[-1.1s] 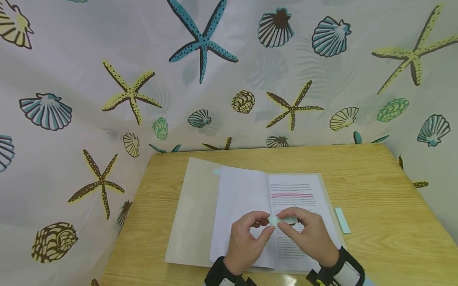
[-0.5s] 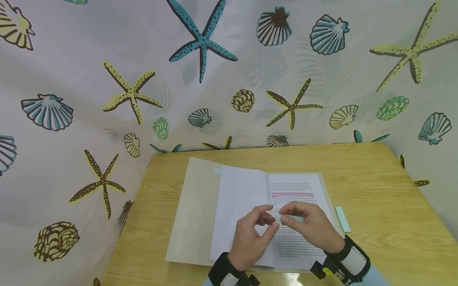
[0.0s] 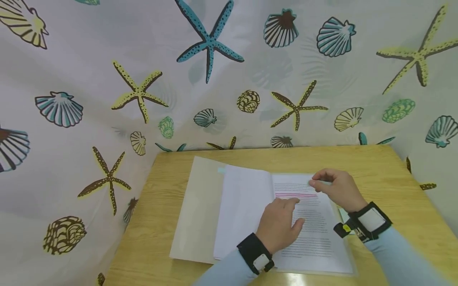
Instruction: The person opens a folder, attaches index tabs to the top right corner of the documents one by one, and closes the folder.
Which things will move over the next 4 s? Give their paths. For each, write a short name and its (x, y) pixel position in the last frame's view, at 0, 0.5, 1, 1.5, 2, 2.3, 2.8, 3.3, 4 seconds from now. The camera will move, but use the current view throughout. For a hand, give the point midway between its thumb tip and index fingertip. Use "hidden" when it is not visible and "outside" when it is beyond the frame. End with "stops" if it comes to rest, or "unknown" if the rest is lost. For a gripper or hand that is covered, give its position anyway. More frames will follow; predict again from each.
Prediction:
left hand: (298, 206) (303, 216) (299, 220) (299, 219) unknown

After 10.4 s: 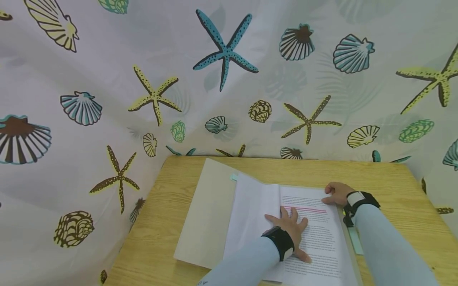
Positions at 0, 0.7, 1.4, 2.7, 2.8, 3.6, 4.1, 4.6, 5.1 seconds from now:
right hand: (321, 195) (320, 194) (322, 195) (323, 232) (323, 234) (322, 233) (321, 232) (319, 233) (332, 225)

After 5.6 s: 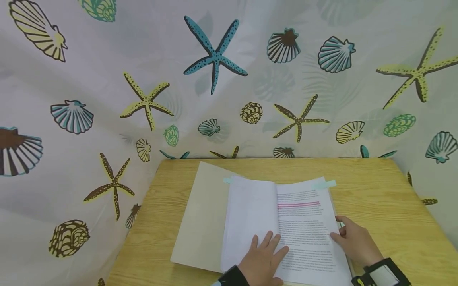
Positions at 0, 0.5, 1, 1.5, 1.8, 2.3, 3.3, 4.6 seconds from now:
page with pink highlighting: (308, 230) (308, 230) (302, 230) (288, 224) (273, 221) (257, 224) (252, 226) (254, 221)
right hand: (330, 222) (327, 218) (321, 215) (295, 215) (286, 218) (274, 223) (267, 226) (331, 218)

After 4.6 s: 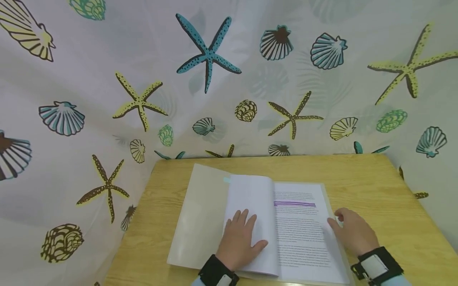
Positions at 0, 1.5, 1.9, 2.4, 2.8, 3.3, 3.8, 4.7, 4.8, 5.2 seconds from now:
pad of light blue index tabs: hidden (343, 221) (340, 215) (314, 212) (292, 225) (281, 229) (280, 225) (277, 226) (277, 227) (282, 217)
left hand: (260, 224) (282, 242) (281, 237) (277, 227) (279, 224) (279, 225) (275, 221) (275, 222) (276, 222) (271, 222)
right hand: (326, 214) (342, 224) (339, 214) (313, 210) (296, 219) (285, 222) (285, 217) (282, 218) (281, 219) (282, 215)

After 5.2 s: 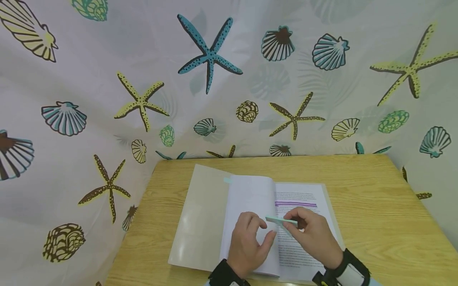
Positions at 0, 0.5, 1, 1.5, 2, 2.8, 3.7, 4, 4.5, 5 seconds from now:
pad of light blue index tabs: (281, 220) (277, 222) (277, 221) (280, 218) (288, 212) (325, 207) (344, 229) stops
left hand: (271, 225) (276, 224) (271, 227) (270, 229) (269, 230) (267, 231) (266, 232) (266, 232) (265, 232) (270, 229)
right hand: (283, 218) (280, 222) (281, 219) (285, 215) (292, 211) (329, 211) (346, 229) (345, 230) (347, 227) (306, 221)

